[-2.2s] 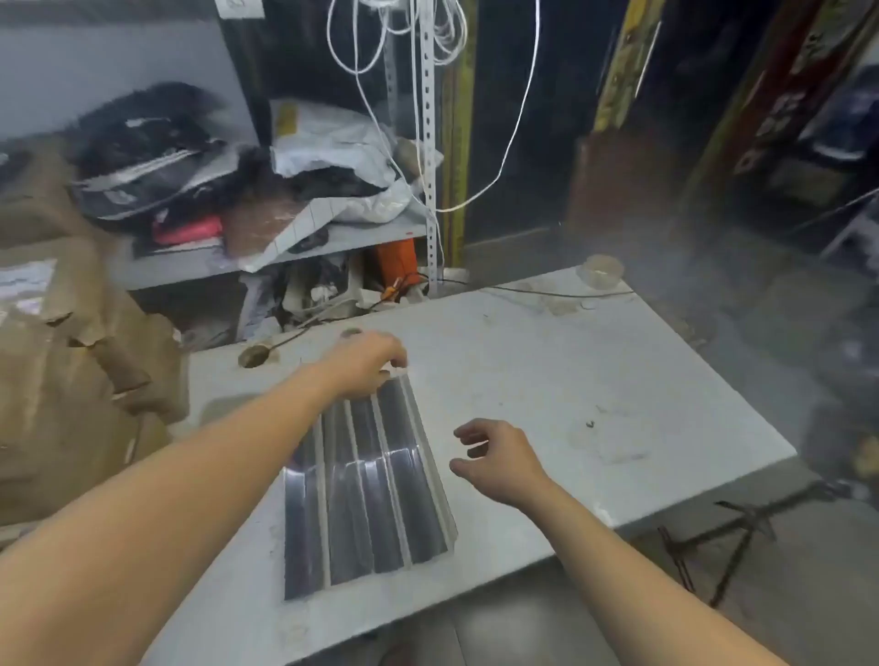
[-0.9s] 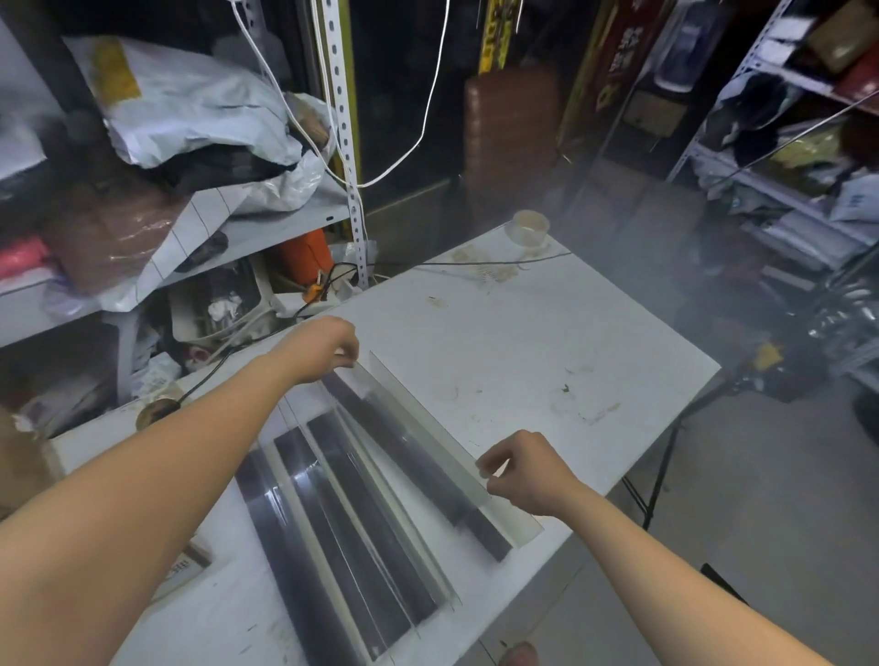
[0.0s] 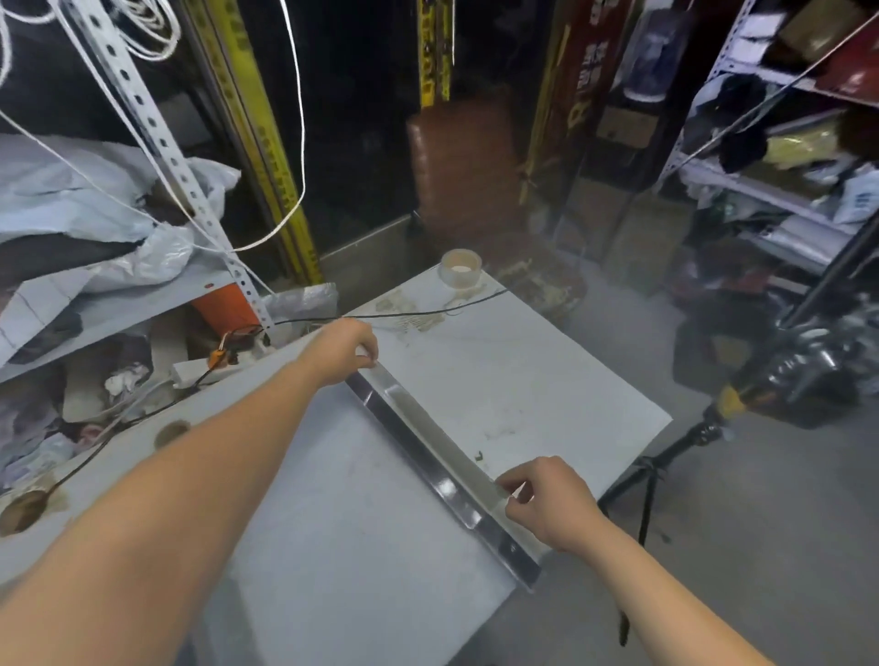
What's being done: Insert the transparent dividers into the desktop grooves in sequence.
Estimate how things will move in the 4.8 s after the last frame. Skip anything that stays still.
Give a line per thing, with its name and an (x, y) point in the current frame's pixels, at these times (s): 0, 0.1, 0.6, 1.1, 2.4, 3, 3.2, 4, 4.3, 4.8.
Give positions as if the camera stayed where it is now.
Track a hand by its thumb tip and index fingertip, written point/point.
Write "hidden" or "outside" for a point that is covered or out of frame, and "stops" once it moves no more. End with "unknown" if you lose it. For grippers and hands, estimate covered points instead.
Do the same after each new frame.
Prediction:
transparent divider with black strip: (446, 470) (457, 458) (473, 419) (477, 399) (485, 393) stops
transparent divider with black strip: (229, 635) (229, 635) (229, 635) (229, 635) (229, 635) (229, 635) (229, 635) (231, 636) (222, 631) (257, 592)
left hand: (375, 361)/(374, 359) (386, 356)/(385, 353) (414, 327)/(413, 323) (422, 306)/(424, 305) (279, 409)/(261, 366) outside outside/(29, 618) (139, 552)/(162, 538) (146, 548)/(152, 546) (191, 480)/(188, 479)
right hand: (515, 503)/(491, 504) (521, 495)/(501, 500) (539, 442)/(520, 450) (544, 423)/(524, 424) (420, 443)/(414, 391) outside/(219, 596) outside/(199, 628) outside outside outside

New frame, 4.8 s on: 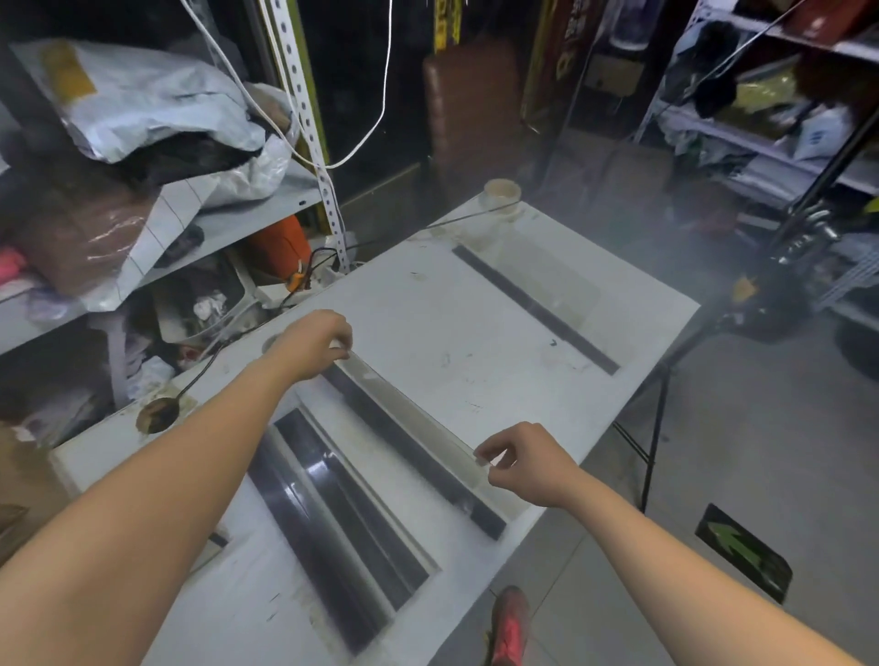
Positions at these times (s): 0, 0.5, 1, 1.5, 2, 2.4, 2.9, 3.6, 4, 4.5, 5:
transparent divider with black strip: (415, 439) (476, 390) (494, 369) (490, 350) stops
transparent divider with black strip: (357, 501) (357, 501) (357, 501) (357, 501) (357, 501) (357, 501) (357, 501) (357, 501) (379, 507) (366, 486) (393, 448)
left hand: (347, 353)/(347, 351) (410, 298)/(409, 294) (428, 276)/(426, 271) (427, 264)/(425, 261) (426, 265)/(430, 242) (401, 288)/(390, 261) (344, 418)/(311, 390) (295, 488)/(286, 467) (296, 446)/(315, 433) (291, 405)/(292, 403) (314, 339)/(313, 336)
right hand: (499, 471)/(478, 466) (573, 423)/(551, 417) (585, 399)/(565, 392) (581, 382)/(562, 374) (572, 384)/(561, 354) (552, 368)/(540, 330) (478, 416)/(455, 367) (405, 518)/(388, 468) (384, 519)/(380, 480) (414, 517)/(396, 508) (473, 504)/(450, 493)

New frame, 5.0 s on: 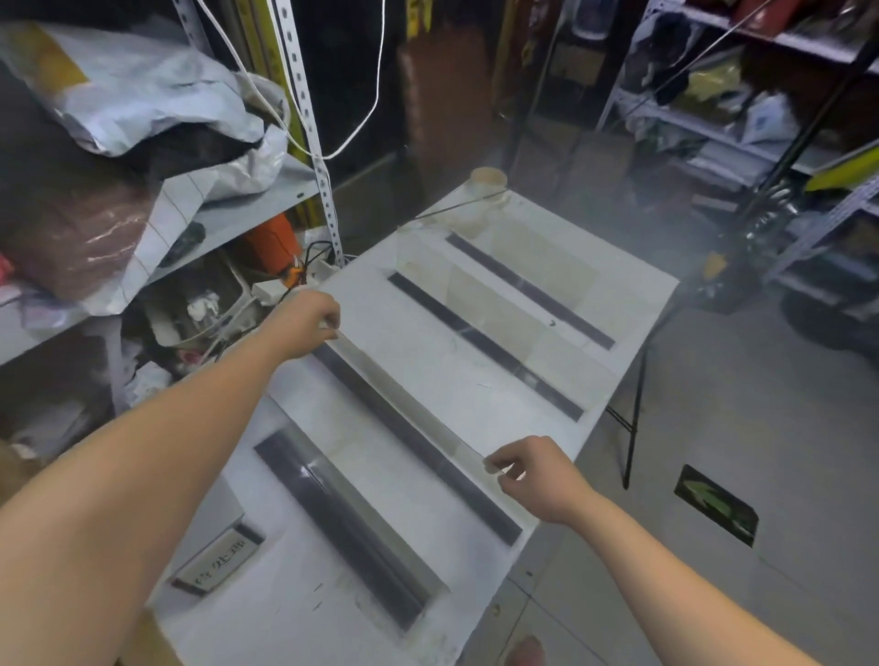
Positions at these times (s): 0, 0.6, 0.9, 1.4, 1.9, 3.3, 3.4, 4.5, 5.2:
transparent divider with black strip: (419, 433) (438, 408) stops
left hand: (334, 331)/(333, 328) (361, 315)/(359, 309) (355, 315)/(354, 308) (356, 313)/(355, 305) (347, 305)/(344, 280) (364, 530)/(365, 480) (358, 533)/(362, 486) (243, 465)/(255, 460) (247, 400)/(241, 391)
right hand: (510, 475)/(485, 468) (530, 453)/(507, 442) (530, 450)/(507, 439) (531, 447)/(510, 433) (512, 441)/(505, 405) (410, 548)/(392, 506) (408, 554)/(393, 511) (433, 545)/(400, 518) (449, 576)/(408, 550)

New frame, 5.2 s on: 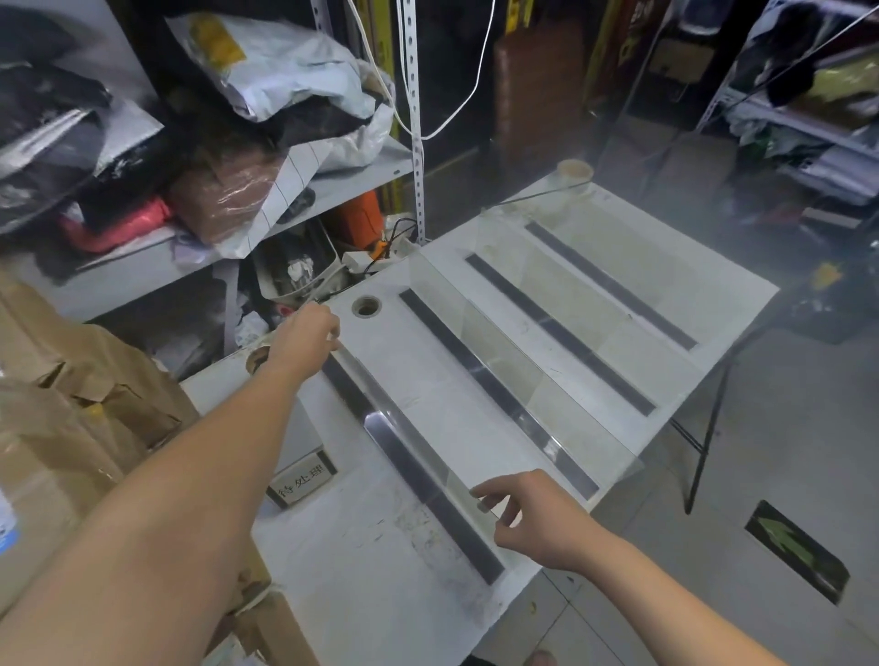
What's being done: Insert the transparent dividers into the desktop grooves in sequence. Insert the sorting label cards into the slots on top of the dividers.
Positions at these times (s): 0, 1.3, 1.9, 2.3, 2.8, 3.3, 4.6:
label card marked 待处理: (301, 477) (301, 477) (301, 477) (301, 477) (301, 477) (301, 477) (306, 416)
left hand: (336, 345)/(332, 336) (325, 342)/(340, 314) (333, 335)/(341, 328) (327, 348)/(328, 310) (284, 435)/(274, 396) (274, 496)/(264, 482) (280, 491)/(290, 476)
right hand: (506, 523)/(469, 494) (480, 513)/(468, 476) (487, 523)/(463, 495) (473, 493)/(463, 458) (438, 446)/(412, 412) (364, 457)/(335, 436) (317, 387)/(316, 390)

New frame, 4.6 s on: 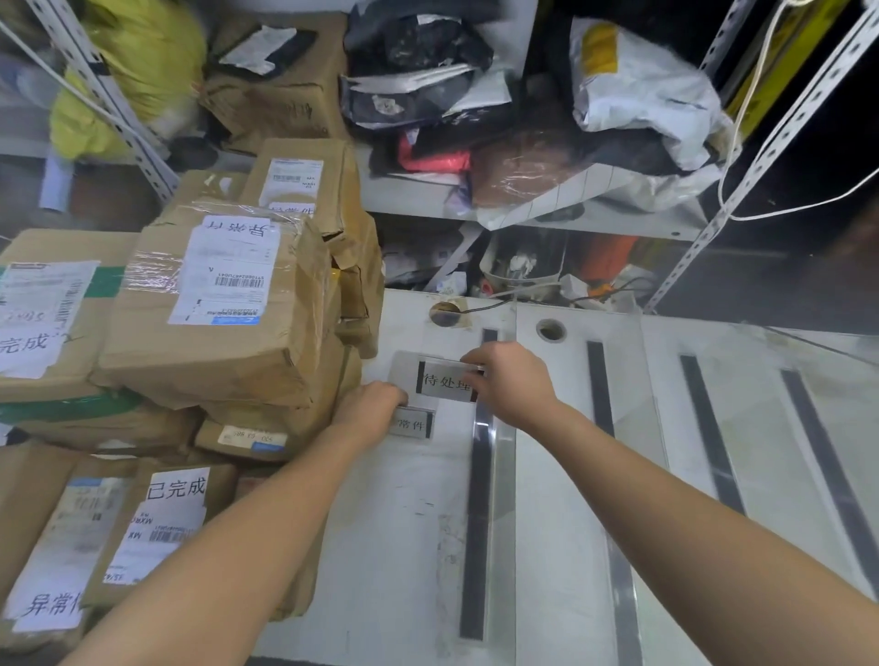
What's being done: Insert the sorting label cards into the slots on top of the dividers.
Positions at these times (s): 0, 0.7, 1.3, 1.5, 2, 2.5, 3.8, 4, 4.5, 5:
label card marked 待处理: (444, 380) (457, 364) (434, 340) (432, 344) (439, 344) stops
label card marked 异常件: (409, 422) (408, 425) (414, 408) (413, 399) (415, 393) (424, 384) (676, 365) (834, 381) outside (807, 401)
left hand: (386, 416)/(399, 411) (395, 420)/(403, 403) (401, 409)/(406, 392) (403, 399)/(409, 382) (406, 385)/(412, 367) (414, 378)/(420, 361) (689, 370)/(688, 346) (859, 392)/(857, 365) outside (817, 401)/(823, 393)
right hand: (468, 366)/(464, 368) (479, 353)/(473, 345) (448, 331)/(448, 326) (443, 333)/(442, 328) (457, 334)/(457, 340) (458, 314)/(459, 298) outside outside outside outside

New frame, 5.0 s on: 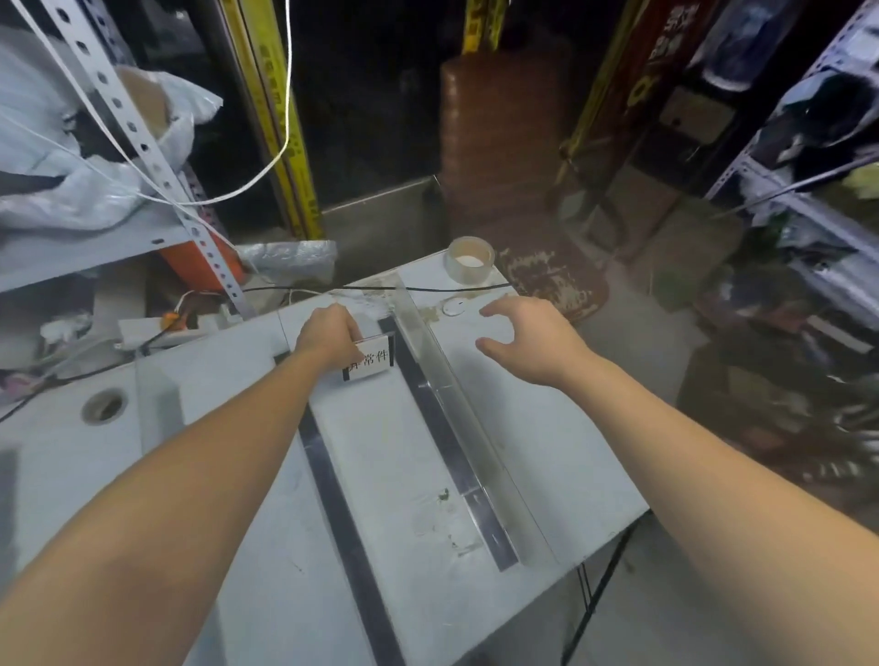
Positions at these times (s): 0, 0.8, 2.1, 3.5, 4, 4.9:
label card marked 已完成: outside outside outside outside (123, 482) (219, 407)
label card marked 处理中: hidden hidden hidden hidden outside (33, 465)
left hand: (360, 361)/(360, 351) (345, 345)/(327, 317) outside outside outside (18, 462)/(19, 457)
right hand: (479, 336)/(484, 308) (445, 357)/(439, 319) outside outside (122, 535)/(83, 540) (216, 409)/(197, 407)

